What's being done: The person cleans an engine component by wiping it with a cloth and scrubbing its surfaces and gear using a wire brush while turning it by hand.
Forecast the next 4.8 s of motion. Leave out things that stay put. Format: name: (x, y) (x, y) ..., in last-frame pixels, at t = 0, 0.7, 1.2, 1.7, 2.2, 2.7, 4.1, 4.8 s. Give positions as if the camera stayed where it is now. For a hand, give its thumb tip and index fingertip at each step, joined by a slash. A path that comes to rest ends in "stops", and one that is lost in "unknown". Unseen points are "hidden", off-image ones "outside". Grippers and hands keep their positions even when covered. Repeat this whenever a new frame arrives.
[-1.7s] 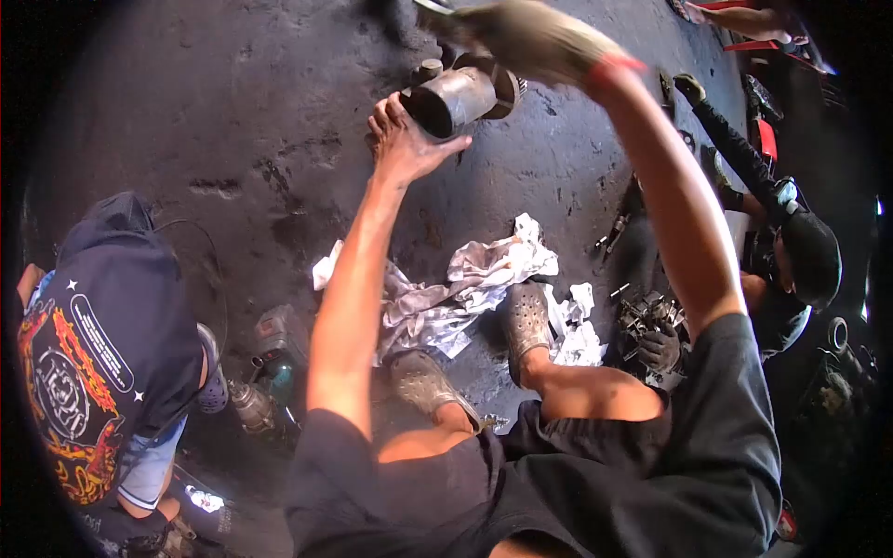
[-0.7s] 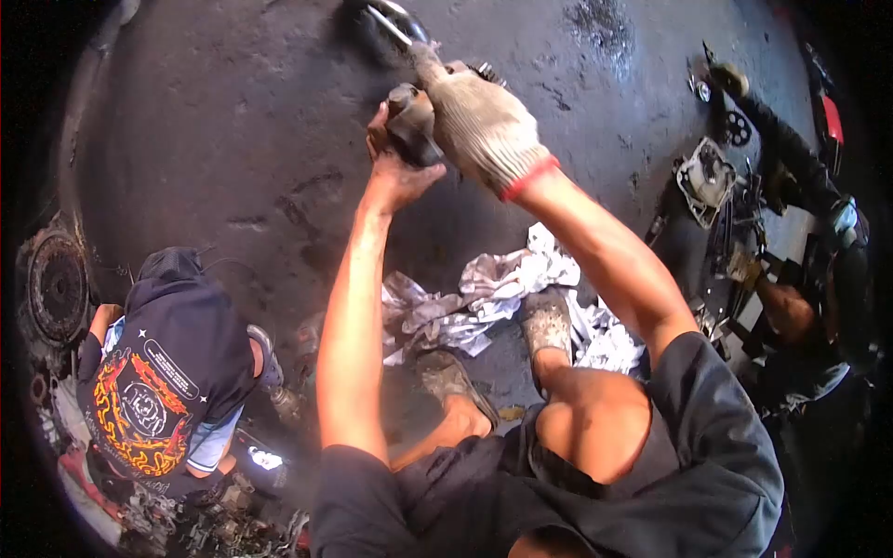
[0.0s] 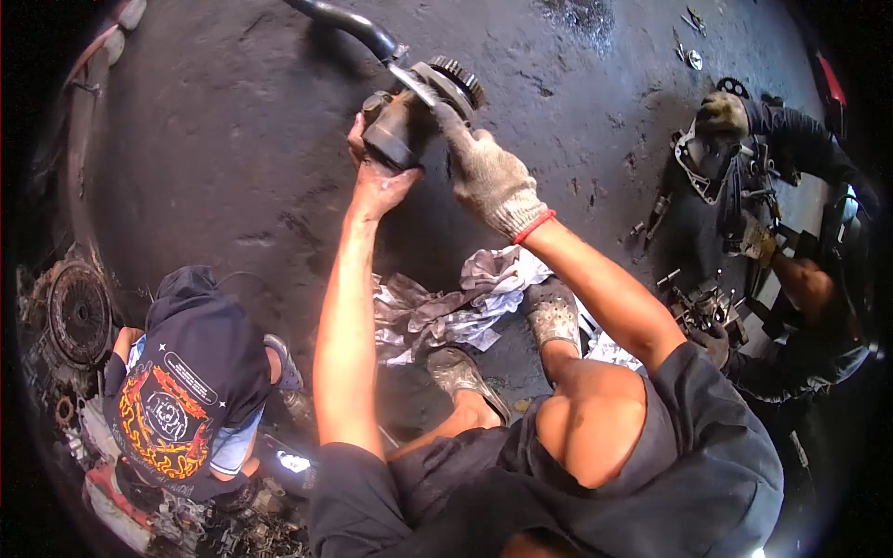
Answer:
wire brush with red handle: (435, 106) (465, 141) (461, 137) (448, 118) (433, 63) (480, 87) hidden hidden
left hand: (419, 171)/(363, 114) (417, 169)/(362, 112) (415, 172)/(359, 113) (413, 169)/(358, 116) (423, 158)/(359, 93) (418, 164)/(350, 105) stops
right hand: (463, 159)/(446, 107) (482, 211)/(467, 159) (481, 194)/(467, 146) (466, 162)/(455, 125) (459, 111)/(444, 67) (503, 140)/(500, 77) (418, 75)/(393, 57) (407, 62)/(373, 35)

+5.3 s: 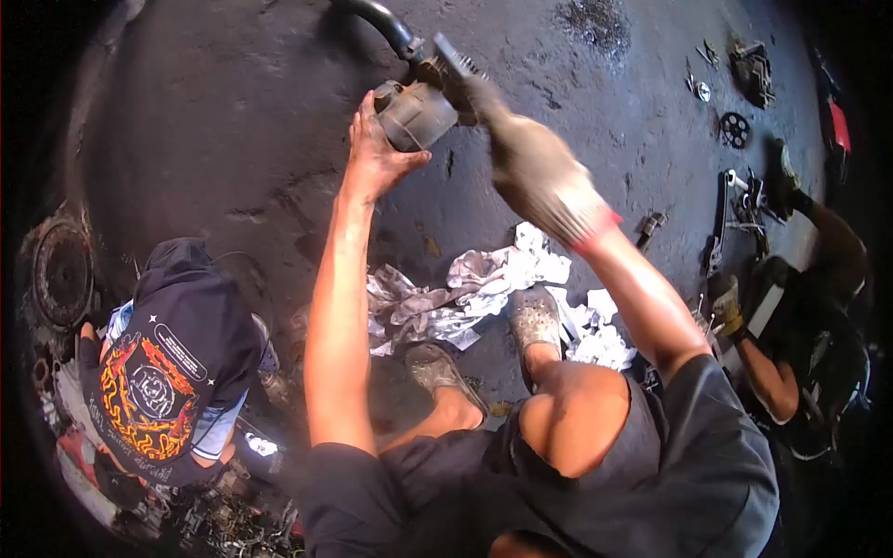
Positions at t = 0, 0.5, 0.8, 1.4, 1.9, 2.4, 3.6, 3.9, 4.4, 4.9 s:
metal engine pump with gear and black hose: (421, 107) (429, 112) (413, 119) (424, 118) (437, 87) (431, 106) (429, 110) (417, 114) stops
wire brush with red handle: (466, 77) (440, 54) (425, 43) (486, 119) (406, 70) (453, 138) (531, 212) (444, 83) (460, 103) (492, 150)
left hand: (423, 156)/(369, 91) (432, 159)/(379, 90) (428, 164)/(381, 96) (425, 160)/(380, 96) (431, 164)/(385, 95) (429, 155)/(399, 92) (430, 159)/(386, 91) (425, 167)/(382, 91) (424, 168)/(381, 96) (419, 162)/(367, 92)
right hand: (495, 137)/(469, 80) (442, 76)/(436, 54) (448, 98)/(433, 56) (504, 186)/(493, 124) (431, 128)/(416, 80) (481, 210)/(470, 141) (538, 256)/(538, 206) (472, 162)/(466, 99) (474, 173)/(465, 122) (508, 203)/(497, 159)

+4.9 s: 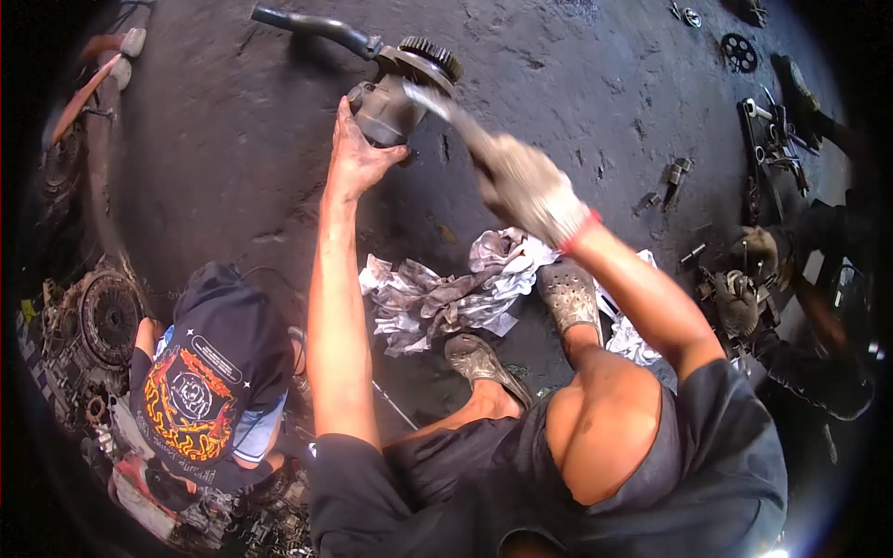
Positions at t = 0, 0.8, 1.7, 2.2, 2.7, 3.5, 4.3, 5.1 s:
metal engine pump with gear and black hose: (395, 103) (403, 119) (470, 207) (469, 208) (475, 208) (471, 205) (474, 202) (449, 223)
wire brush with red handle: (452, 116) (613, 196) (631, 150) (586, 146) (577, 167) (451, 221) (478, 228) (499, 226)
left hand: (404, 149)/(343, 99) (337, 12)/(329, 25) (536, 338)/(524, 340) (503, 342)/(516, 337) (529, 295)/(489, 270) (525, 291)/(517, 306) (524, 291)/(515, 307) (405, 219)/(410, 214)
right hand: (482, 163)/(461, 123) (619, 227)/(624, 205) (634, 177)/(641, 149) (598, 167)/(600, 147) (597, 188)/(591, 157) (505, 256)/(478, 233) (517, 256)/(491, 231) (531, 256)/(514, 220)

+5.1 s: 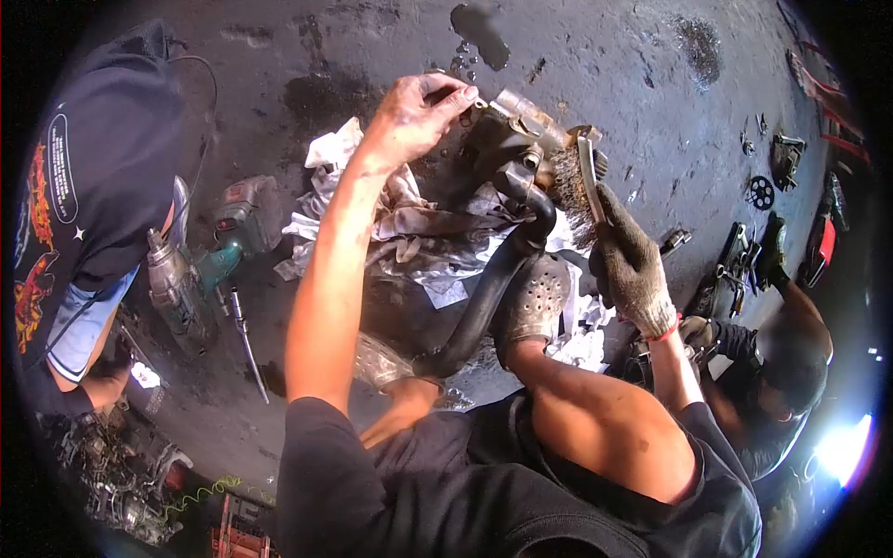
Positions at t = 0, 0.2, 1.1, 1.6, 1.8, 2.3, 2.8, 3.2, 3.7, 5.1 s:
wire brush with red handle: (587, 184) (586, 182) (586, 183) (583, 177) (598, 198) (669, 221) (625, 254) stops
left hand: (470, 99)/(469, 100) (463, 84)/(466, 79) (462, 90)/(451, 119) (518, 287)/(484, 257) (527, 286)/(498, 279) (465, 100)/(470, 95) (481, 86)/(467, 101) (477, 105)/(461, 111) (479, 84)/(457, 111) (482, 67)/(459, 99)
right hand: (603, 238)/(599, 189) (600, 238)/(597, 192) (602, 233)/(602, 192) (615, 243)/(606, 199) (630, 260)/(625, 219) (672, 261)/(668, 243) (597, 245)/(596, 237) (520, 226)/(514, 216) (519, 229)/(513, 215) (516, 214)/(507, 194)

